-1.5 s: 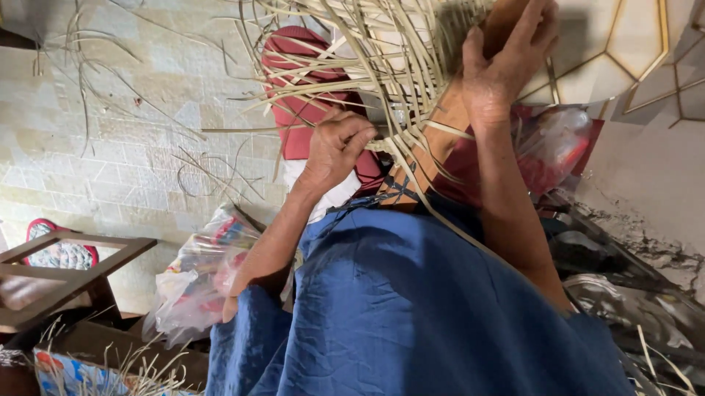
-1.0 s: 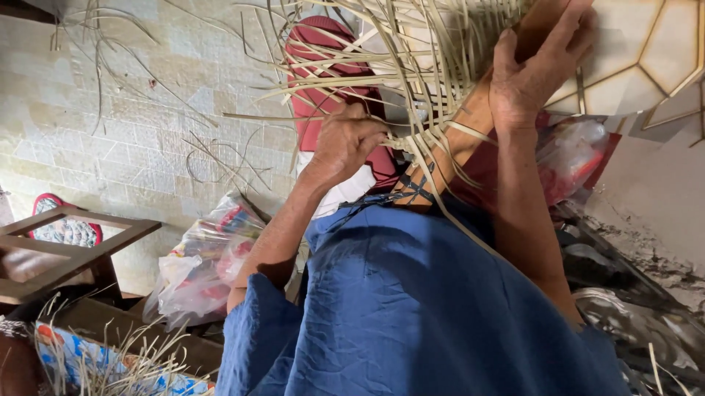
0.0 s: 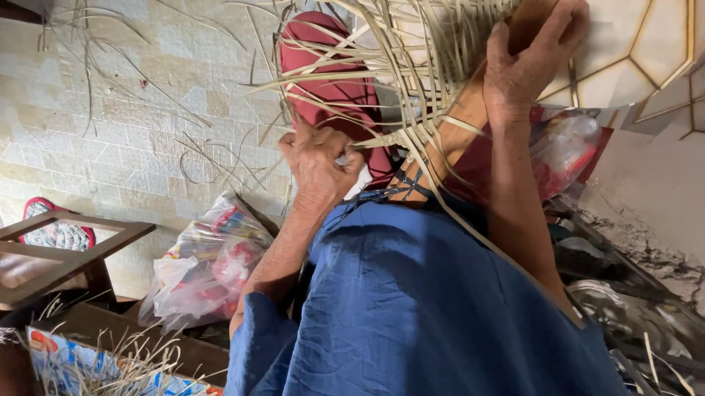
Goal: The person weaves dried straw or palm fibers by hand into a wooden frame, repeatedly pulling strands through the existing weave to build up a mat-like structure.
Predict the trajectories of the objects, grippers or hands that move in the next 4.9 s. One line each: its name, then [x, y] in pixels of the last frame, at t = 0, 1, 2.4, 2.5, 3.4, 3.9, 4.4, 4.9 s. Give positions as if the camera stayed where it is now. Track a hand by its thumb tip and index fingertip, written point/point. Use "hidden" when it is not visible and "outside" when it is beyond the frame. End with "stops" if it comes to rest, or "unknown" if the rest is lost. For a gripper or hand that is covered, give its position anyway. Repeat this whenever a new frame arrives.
woven straw mat with loose strands: [405, 64] [416, 33] [410, 35] [411, 35] [405, 42] [408, 47] stops
left hand: [348, 151]/[347, 153] [412, 102]/[389, 122] [437, 131]/[446, 93] [424, 124]/[439, 94] [341, 92]/[345, 93] [412, 122]/[396, 122] [395, 124]/[387, 135] [383, 120]/[392, 134]
right hand: [505, 27]/outside [498, 15]/outside [446, 114]/[444, 102] [442, 115]/[438, 104] [462, 90]/[455, 78] [459, 93]/[456, 79] stops

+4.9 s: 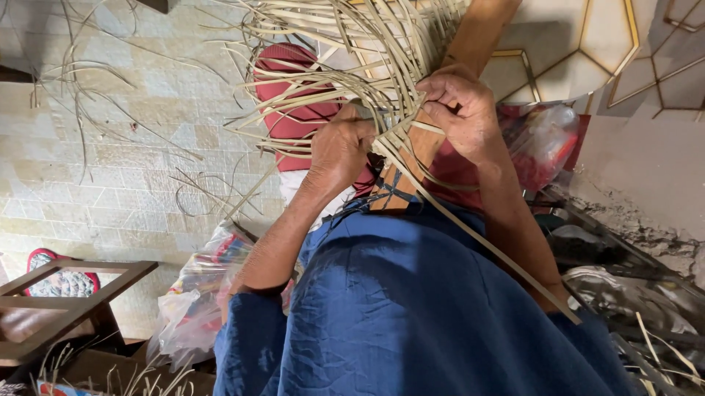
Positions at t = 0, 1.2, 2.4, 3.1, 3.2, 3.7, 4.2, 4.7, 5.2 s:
left hand: [358, 135]/[368, 148] [383, 137]/[380, 142] [383, 137]/[374, 147] [386, 131]/[372, 141] [387, 130]/[371, 140] [389, 127]/[375, 140] [391, 133]/[377, 143] [392, 123]/[373, 139] [396, 124]/[370, 140]
right hand: [423, 102]/[419, 87] [388, 159]/[391, 160] [399, 111]/[388, 114] [403, 134]/[406, 119] [405, 135]/[409, 123] [398, 143]/[414, 137] [418, 104]/[404, 85] [404, 139]/[400, 133] [423, 141]/[433, 135]

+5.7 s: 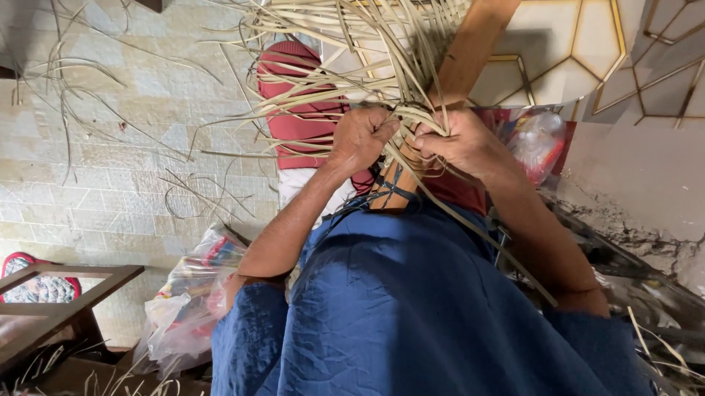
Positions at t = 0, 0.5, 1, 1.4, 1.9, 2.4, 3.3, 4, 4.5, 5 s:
woven straw mat with loose strands: [372, 61] [374, 58] [374, 58] [373, 57] [374, 55] [372, 54] [373, 53] [377, 47] [389, 54] [384, 48]
left hand: [397, 121]/[374, 135] [394, 125]/[380, 136] [398, 120]/[382, 133] [404, 121]/[394, 126] [405, 121]/[390, 126] [406, 124]/[395, 125] [404, 106]/[400, 110] [411, 111]/[397, 116] [375, 42]/[370, 40] unknown
right hand: [414, 144]/[417, 143] [421, 102]/[416, 92] [408, 120]/[407, 118] [428, 126]/[447, 111] [423, 137]/[431, 139] [424, 89]/[425, 95] [410, 114]/[433, 113] [415, 169]/[415, 153] [420, 139]/[436, 147] [428, 128]/[442, 138]

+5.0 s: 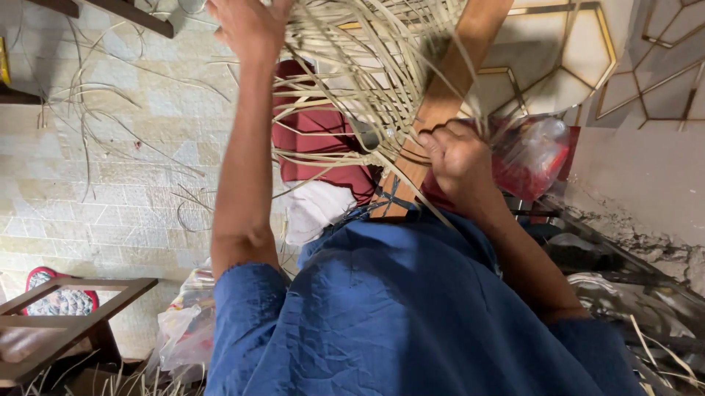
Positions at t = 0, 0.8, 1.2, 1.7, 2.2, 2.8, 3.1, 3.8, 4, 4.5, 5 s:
right hand: [418, 141]/[432, 150] [406, 132]/[410, 123] [417, 130]/[419, 118] [412, 126]/[407, 101] [420, 110]/[413, 94] [423, 108]/[419, 93] [424, 109]/[419, 95] [386, 135]/[394, 138] [385, 164]/[401, 166] [391, 154]/[405, 157] [389, 155]/[394, 165]

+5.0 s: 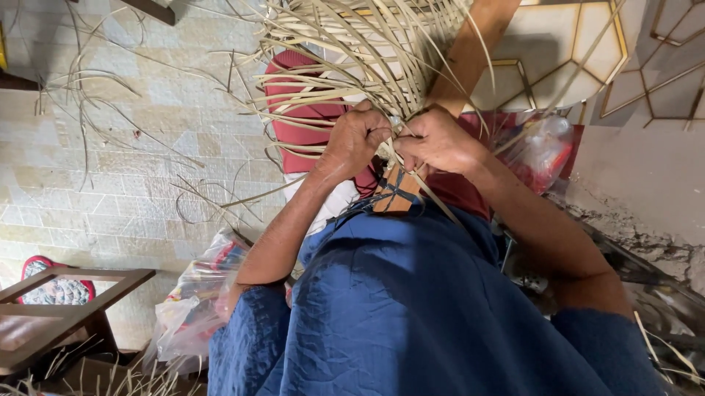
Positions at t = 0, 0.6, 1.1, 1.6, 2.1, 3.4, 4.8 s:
left hand: [392, 132]/[389, 133] [388, 131]/[376, 141] [392, 124]/[387, 133] [394, 129]/[375, 137] [396, 125]/[380, 133] [399, 118]/[381, 135] [404, 120]/[382, 132]
right hand: [396, 144]/[400, 154] [409, 95]/[397, 88] [399, 146]/[402, 140] [413, 149]/[429, 145] [411, 135]/[416, 138] [410, 132]/[413, 135] [437, 132]/[443, 124]

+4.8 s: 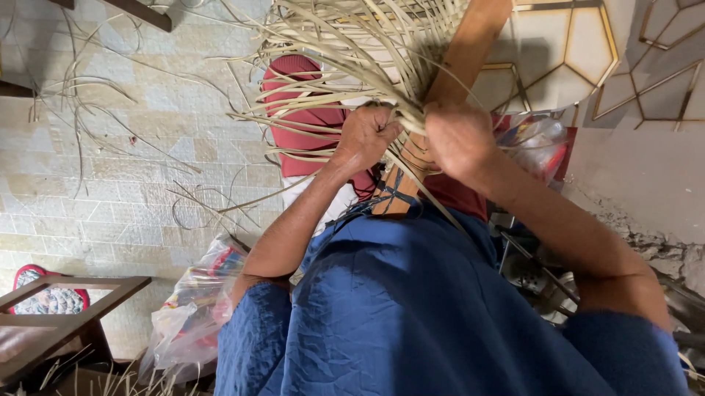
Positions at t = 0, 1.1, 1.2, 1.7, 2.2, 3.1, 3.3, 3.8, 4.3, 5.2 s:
woven straw mat with loose strands: [369, 61] [372, 59] [372, 60] [374, 58] [372, 59] [372, 59] [373, 58] [376, 53] [377, 52] [387, 56]
left hand: [400, 124]/[379, 136] [400, 125]/[379, 133] [402, 122]/[384, 132] [405, 119]/[396, 127] [407, 120]/[399, 125] [402, 115]/[393, 120] [409, 112]/[390, 122] [414, 116]/[406, 111] [409, 120]/[410, 116] outside
right hand: [434, 135]/[440, 127] [409, 102]/[418, 115] [408, 112]/[413, 117] [420, 128]/[435, 109] [416, 132]/[423, 126] [415, 102]/[426, 105] [413, 98]/[425, 99] [441, 111]/[460, 109] [536, 119]/[568, 109] [430, 159]/[446, 167]

